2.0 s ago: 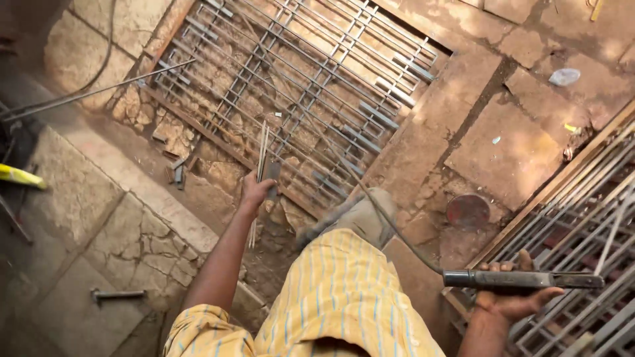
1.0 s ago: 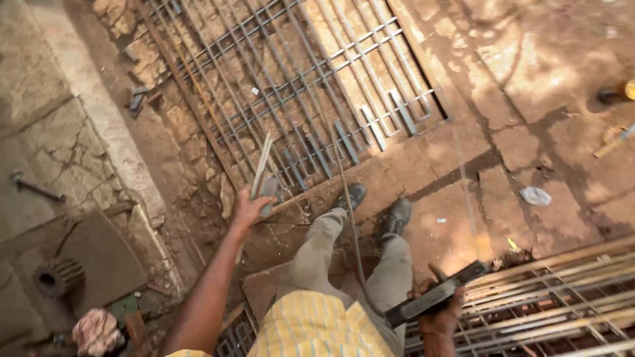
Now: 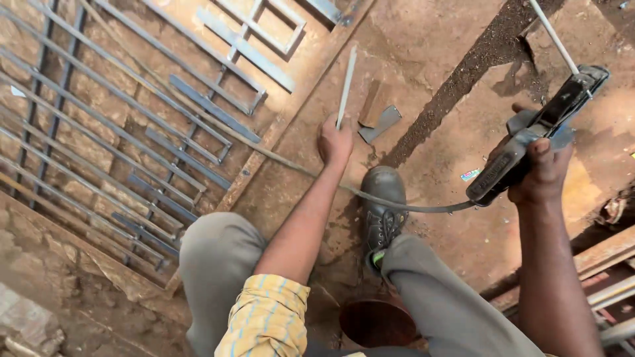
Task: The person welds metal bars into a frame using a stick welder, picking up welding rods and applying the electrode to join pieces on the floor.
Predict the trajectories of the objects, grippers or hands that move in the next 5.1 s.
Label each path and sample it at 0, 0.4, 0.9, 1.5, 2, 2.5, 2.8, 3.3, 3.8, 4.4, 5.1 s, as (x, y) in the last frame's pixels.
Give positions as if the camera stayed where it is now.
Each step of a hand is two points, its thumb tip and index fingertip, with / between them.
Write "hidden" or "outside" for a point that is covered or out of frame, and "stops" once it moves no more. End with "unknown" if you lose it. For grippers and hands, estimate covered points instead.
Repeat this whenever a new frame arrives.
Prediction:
black and blue electrode holder with rod: (538, 132) (500, 164) (482, 159) (487, 168) (482, 169) (472, 180) (472, 180) (468, 188) (462, 184) (466, 180) (458, 183)
bunch of welding rods: (339, 119) (329, 139) (347, 185) (309, 202) (319, 208) stops
short rusty angle iron piece: (373, 103) (373, 103) (373, 103) (373, 103) (373, 103) (378, 94) (375, 91) (363, 67) (372, 56) (376, 54) (369, 49)
left hand: (347, 116)/(343, 118) (336, 128)/(330, 130) (352, 178)/(355, 170) (330, 191)/(332, 183) (352, 163)/(352, 158) (372, 119)/(360, 91) (382, 102)/(365, 94) (380, 67)/(369, 77) (387, 52)/(375, 65) (389, 52)/(379, 66) (390, 49)/(381, 67)
right hand: (542, 150)/(520, 115) (481, 174)/(489, 158) (457, 167)/(471, 161) (461, 176)/(477, 169) (456, 178)/(471, 166) (443, 193)/(460, 175) (445, 194)/(461, 176) (442, 197)/(459, 182) (434, 197)/(454, 181) (437, 196)/(457, 185) (434, 201)/(452, 188)

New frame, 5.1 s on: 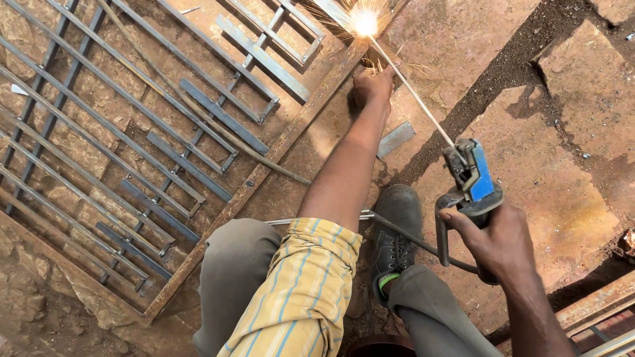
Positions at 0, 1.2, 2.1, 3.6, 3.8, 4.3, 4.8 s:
black and blue electrode holder with rod: (474, 198) (473, 214) (473, 215) (503, 200) (501, 196) (486, 197) (483, 191)
left hand: (398, 66)/(388, 83) (398, 67)/(386, 84) (399, 66)/(386, 80) (403, 72)/(389, 87) (408, 74)/(392, 81) (384, 99)/(381, 78) (322, 66)/(315, 50)
right hand: (448, 217)/(467, 205) (444, 232)/(466, 213) (445, 232)/(465, 213) (481, 209)/(488, 199) (485, 204)/(490, 191) (473, 199)/(472, 195) (474, 194)/(468, 200)

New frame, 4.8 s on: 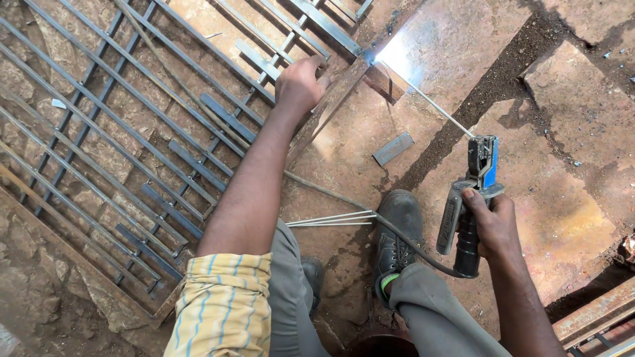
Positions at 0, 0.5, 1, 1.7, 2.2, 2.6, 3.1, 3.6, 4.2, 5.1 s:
black and blue electrode holder with rod: (476, 188) (484, 186) (495, 184) (496, 179) (495, 178) (495, 176) (494, 176) (498, 174) (496, 173) (466, 193)
left hand: (330, 79)/(324, 66) (343, 64)/(326, 47) (328, 62)/(325, 47) (340, 215)/(347, 201) (365, 186)/(370, 178) (349, 67)/(344, 51) (334, 120)/(329, 104) (330, 85)/(327, 42) (313, 62)/(321, 59) (313, 60)/(322, 43)
right hand: (467, 191)/(463, 197) (475, 187)/(469, 183) (502, 175)/(476, 175) (509, 168)/(474, 170) (509, 169)/(472, 171) (506, 165)/(472, 169) (507, 168)/(472, 170) (502, 177)/(477, 169) (485, 178)/(481, 168) (443, 209)/(460, 193)

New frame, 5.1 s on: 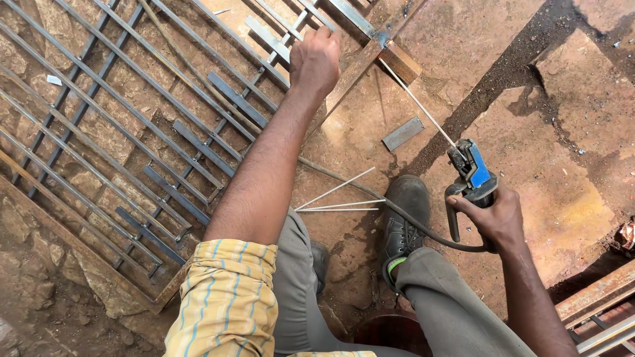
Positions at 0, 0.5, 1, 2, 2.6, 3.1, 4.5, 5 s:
black and blue electrode holder with rod: (474, 185) (470, 179) (467, 179) (465, 179) (466, 177) (467, 175) (534, 116) (532, 86)
left hand: (324, 48)/(334, 31) (331, 45)/(339, 32) (329, 50)/(337, 33) (332, 53)/(336, 35) (332, 58)/(336, 42) (333, 63)/(333, 61) (368, 57)/(349, 41) (375, 71)/(356, 49)
right hand: (452, 201)/(468, 186) (448, 196)/(463, 180) (444, 196)/(467, 182) (441, 195)/(464, 172) (442, 194)/(466, 165) (443, 191)/(466, 169) (505, 128)/(517, 129) (502, 94)/(520, 98)

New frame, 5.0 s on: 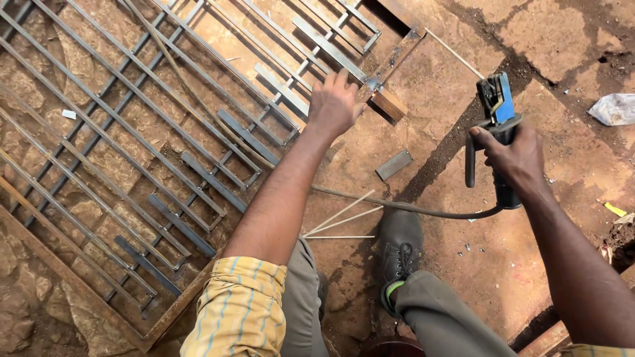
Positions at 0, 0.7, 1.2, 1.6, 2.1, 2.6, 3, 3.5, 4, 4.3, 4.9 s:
black and blue electrode holder with rod: (499, 125) (490, 119) (488, 118) (488, 117) (489, 117) (490, 117) (491, 117) (487, 119) stops
right hand: (475, 132)/(490, 135) (468, 127)/(489, 128) (465, 127)/(485, 127) (466, 126)/(485, 128) (468, 125)/(485, 129) (468, 125)/(487, 129) (470, 126)/(490, 128) (462, 126)/(482, 130) stops

